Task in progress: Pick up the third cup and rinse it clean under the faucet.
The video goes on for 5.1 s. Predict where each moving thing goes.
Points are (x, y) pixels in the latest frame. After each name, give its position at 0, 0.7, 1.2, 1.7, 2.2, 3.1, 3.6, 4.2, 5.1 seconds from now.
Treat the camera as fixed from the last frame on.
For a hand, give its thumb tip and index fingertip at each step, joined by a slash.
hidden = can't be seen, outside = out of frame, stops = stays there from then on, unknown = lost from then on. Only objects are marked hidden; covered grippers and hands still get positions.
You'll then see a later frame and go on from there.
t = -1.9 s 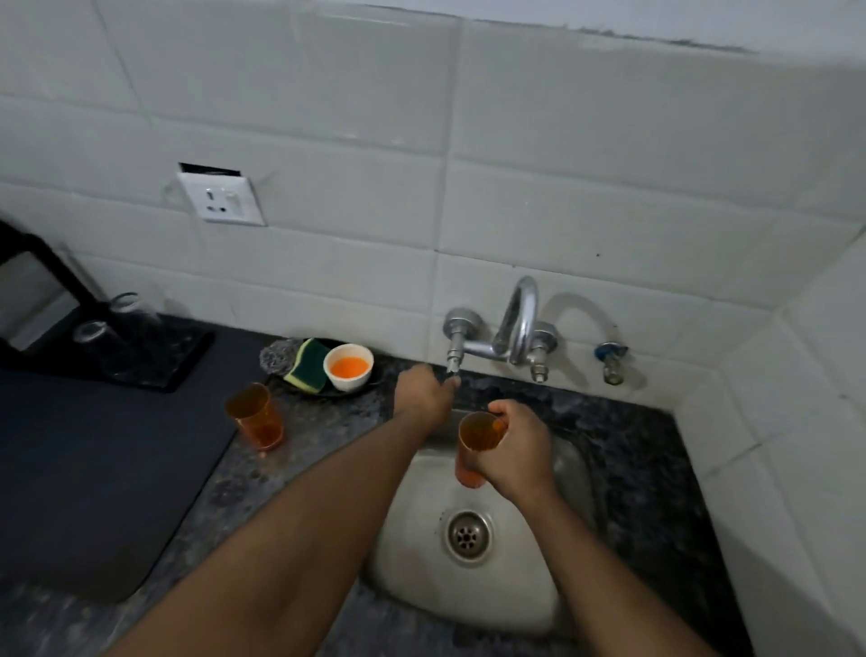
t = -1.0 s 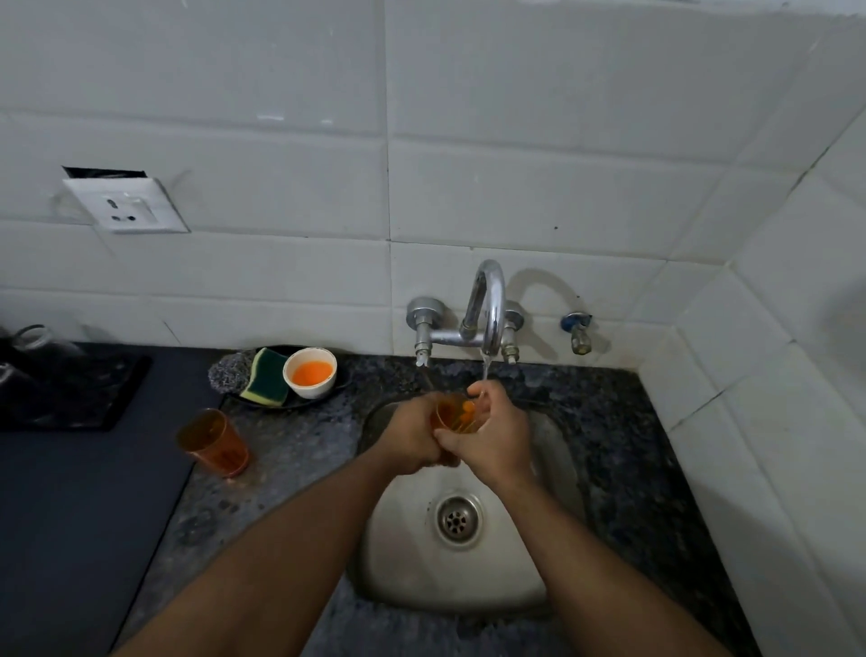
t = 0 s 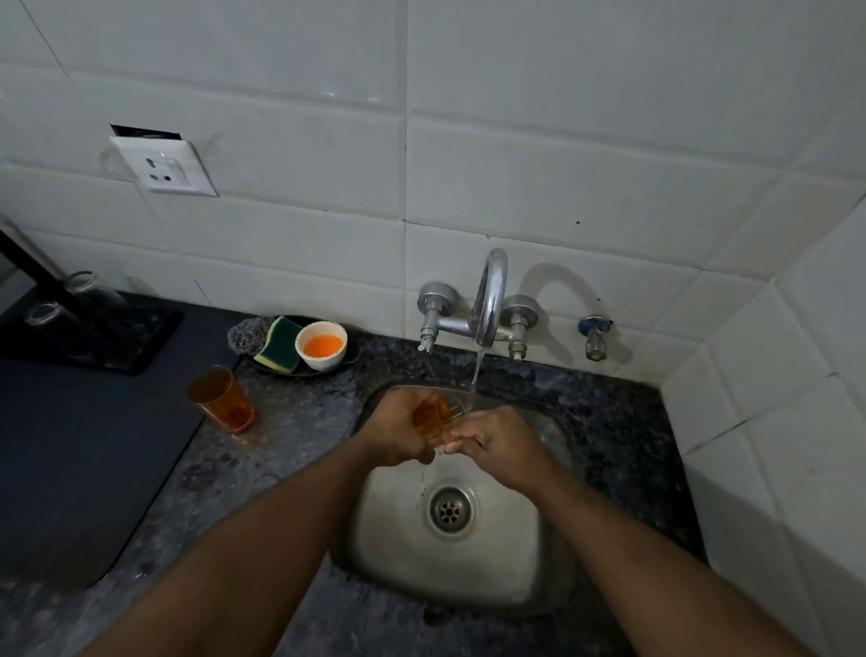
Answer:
clear ribbed drinking cup: (438, 420) (438, 416) (443, 413) (438, 407) (442, 425) (443, 407) (449, 428) (435, 470) (436, 432)
left hand: (434, 455)/(442, 411) (433, 455)/(442, 413) (436, 453)/(448, 415) (440, 448)/(441, 401) (429, 463)/(444, 423) (454, 444)/(448, 401) (448, 466)/(456, 426) (442, 474)/(446, 464) (430, 405)/(445, 426)

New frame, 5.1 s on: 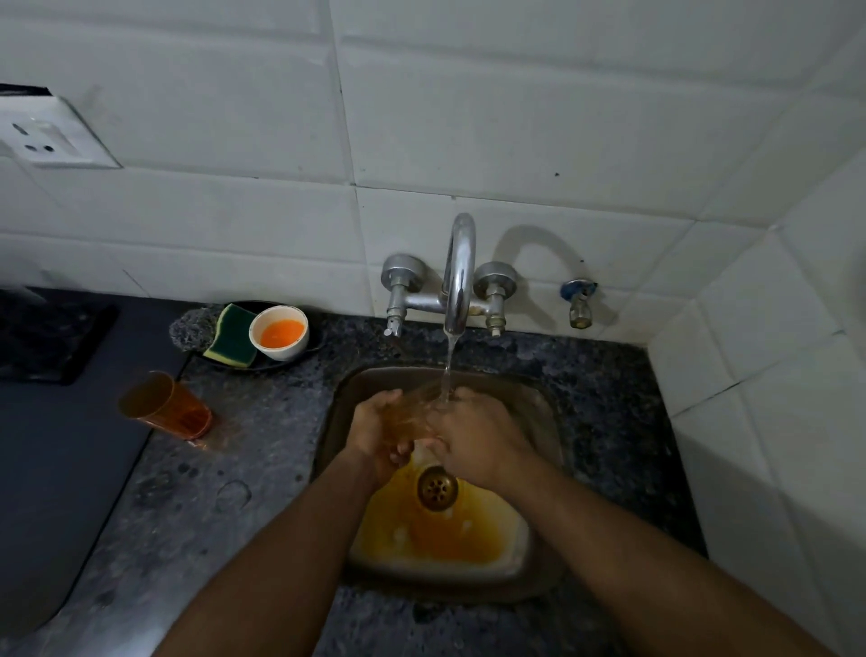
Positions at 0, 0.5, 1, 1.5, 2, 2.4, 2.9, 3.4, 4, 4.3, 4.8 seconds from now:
clear ribbed drinking cup: (411, 424) (421, 421) (418, 417) (418, 419) (420, 437) (415, 437) (408, 444) (409, 445) (415, 439) (419, 432) (439, 434)
left hand: (404, 394)/(423, 414) (412, 384)/(425, 400) (414, 383)/(430, 407) (408, 385)/(419, 393) (413, 403)/(429, 419) (409, 405)/(423, 421) (410, 407)/(422, 432) (408, 418)/(424, 435) (412, 410)/(425, 428) (411, 417)/(435, 433) (422, 404)/(442, 422)
right hand: (422, 437)/(425, 417) (409, 443)/(405, 434) (419, 429)/(411, 430) (408, 442)/(392, 425) (413, 452)/(411, 439) (408, 452)/(412, 440) (416, 460)/(404, 442) (407, 461)/(403, 443) (416, 458)/(416, 449) (420, 445)/(427, 423) (421, 459)/(432, 412)

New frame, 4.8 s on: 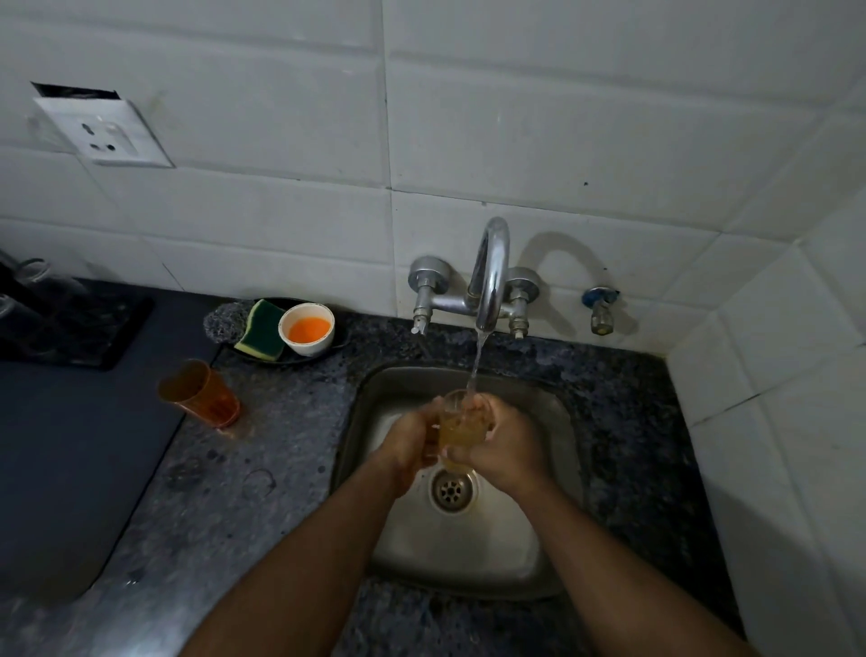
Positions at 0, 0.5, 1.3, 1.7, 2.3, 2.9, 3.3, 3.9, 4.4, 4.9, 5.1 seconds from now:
clear ribbed drinking cup: (461, 429) (472, 456) (450, 423) (454, 429) (441, 407) (424, 403) (433, 412) (444, 423) (450, 433) (450, 428) (464, 453)
left hand: (445, 400)/(464, 419) (450, 394)/(476, 410) (430, 403)/(459, 419) (430, 407)/(466, 426) (450, 388)/(456, 407) (455, 393)/(448, 394) (466, 406)/(463, 410) (461, 390)/(446, 399) (465, 396)/(456, 405) (469, 404)/(460, 411) (462, 394)/(457, 406)
right hand: (444, 453)/(456, 408) (456, 434)/(446, 433) (466, 394)/(454, 399) (475, 401)/(455, 410) (451, 409)/(457, 397) (448, 408)/(460, 406) (462, 413)/(469, 428) (475, 414)/(456, 435) (472, 411)/(464, 443) (459, 415)/(468, 458) (465, 412)/(453, 451)

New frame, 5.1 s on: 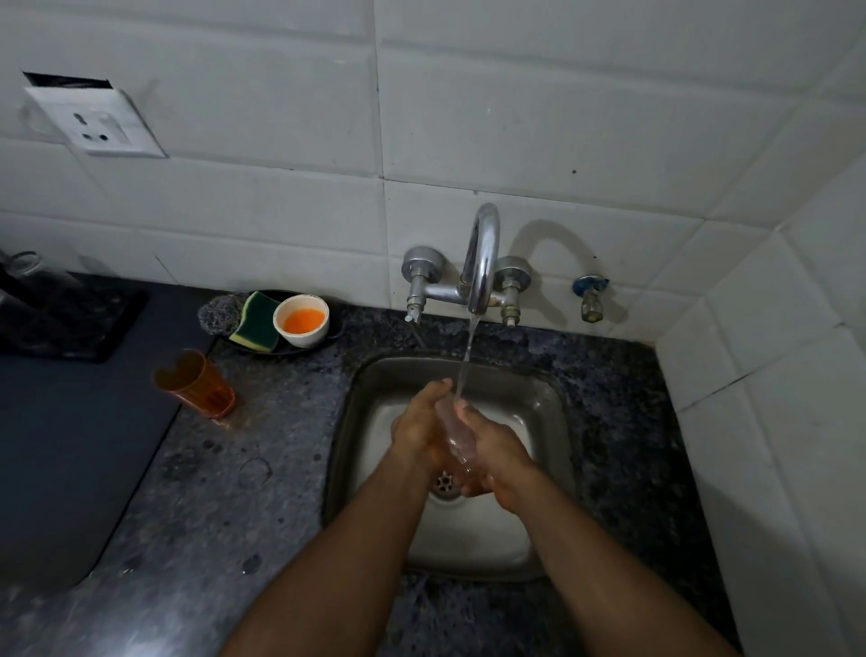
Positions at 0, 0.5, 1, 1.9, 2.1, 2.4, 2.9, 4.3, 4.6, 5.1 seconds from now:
clear ribbed drinking cup: (457, 438) (458, 444) (443, 417) (456, 405) (454, 392) (456, 389) (457, 399) (442, 438) (434, 422) (415, 414)
left hand: (455, 380)/(450, 394) (456, 382)/(451, 395) (426, 361)/(448, 399) (430, 364)/(472, 388) (425, 365)/(464, 387) (439, 362)/(463, 389) (406, 324)/(397, 301) (421, 411)/(445, 428) (405, 420)/(435, 438) (378, 428)/(368, 406)
right hand: (459, 397)/(447, 436) (449, 395)/(447, 436) (456, 402)/(431, 420) (427, 441)/(457, 402) (428, 431)/(454, 391) (433, 412)/(460, 377) (429, 423)/(458, 389) (438, 429)/(456, 415) (426, 448)/(438, 406) (410, 431)/(422, 391)

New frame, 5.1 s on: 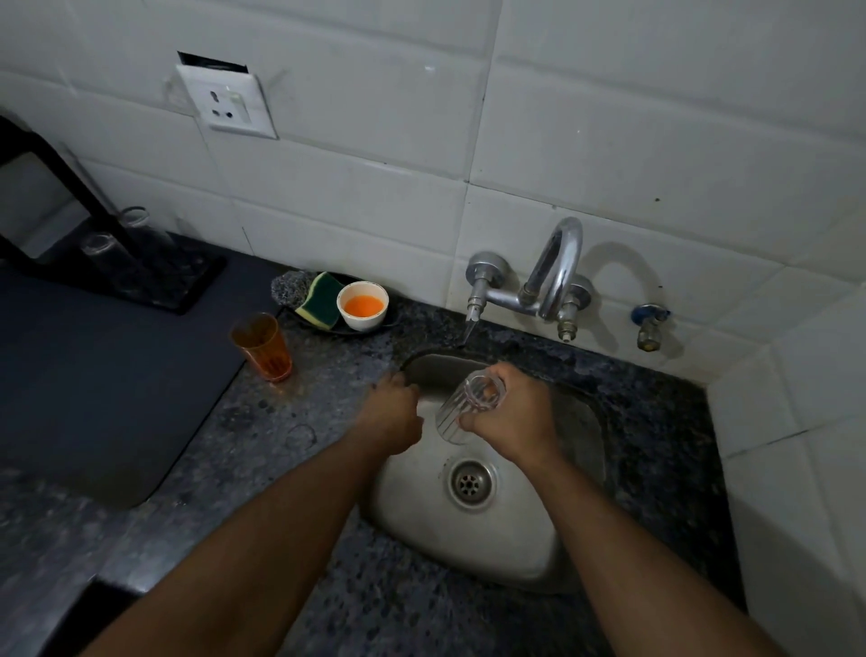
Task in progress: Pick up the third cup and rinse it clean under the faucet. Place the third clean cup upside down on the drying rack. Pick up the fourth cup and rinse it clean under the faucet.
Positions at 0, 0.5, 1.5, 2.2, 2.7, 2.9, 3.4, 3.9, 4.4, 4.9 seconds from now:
clear ribbed drinking cup: (470, 405) (461, 393) (276, 422) (131, 286) (131, 265) (133, 263) (139, 264) stops
orange-stained drinking cup: (264, 348) (264, 348) (264, 348) (264, 348) (264, 348) (264, 348) (264, 348) (264, 348) (258, 344) (382, 389)
left hand: (421, 417)/(414, 395) (399, 440)/(397, 387) (231, 443)/(239, 425) (129, 348)/(104, 316) (142, 358)/(114, 312) (141, 359)/(114, 312) (139, 358)/(112, 311) (184, 372)/(178, 362) (249, 407)/(235, 378) (320, 387)/(319, 393)
right hand: (458, 422)/(476, 386) (447, 401)/(468, 374) (252, 446)/(272, 400) (98, 295)/(119, 262) (106, 272)/(116, 246) (108, 273)/(119, 245) (119, 278)/(132, 223) (157, 315)/(176, 277) (244, 365)/(261, 323) (359, 409)/(386, 370)

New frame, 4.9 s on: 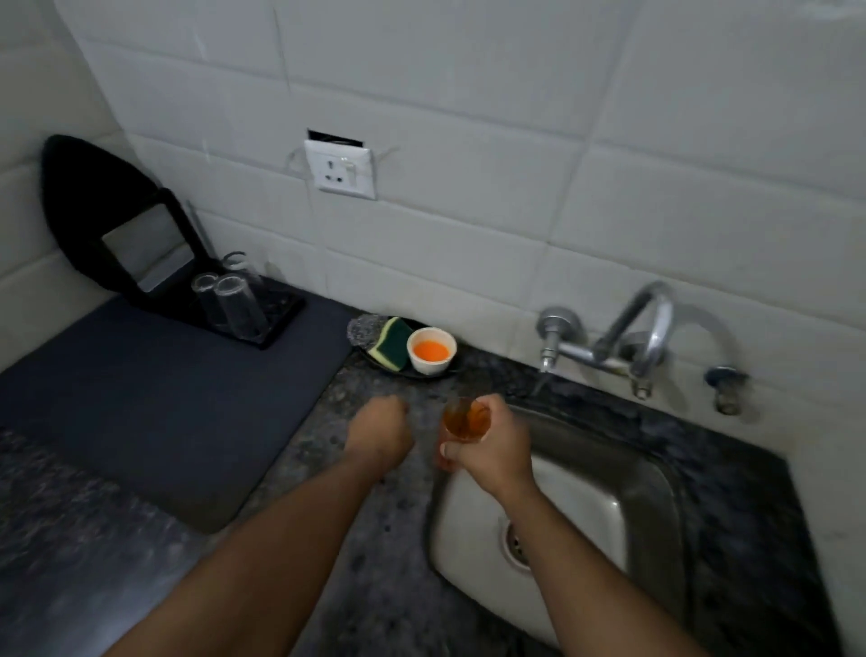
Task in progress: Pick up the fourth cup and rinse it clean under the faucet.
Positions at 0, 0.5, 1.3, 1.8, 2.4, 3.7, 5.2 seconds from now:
orange-stained drinking cup: (460, 433) (601, 447) (576, 429) (576, 432) (560, 444) (562, 453) (566, 448)
left hand: (398, 427)/(397, 432) (560, 388)/(544, 401) (549, 378)/(543, 389) (555, 387)/(548, 392) (534, 478)/(553, 446) (552, 495)/(568, 452) (575, 476)/(582, 442)
right hand: (441, 452)/(466, 415) (587, 457)/(617, 422) (562, 439)/(596, 410) (561, 446)/(593, 411) (557, 464)/(573, 429) (574, 480)/(577, 480) (574, 480)/(572, 479)

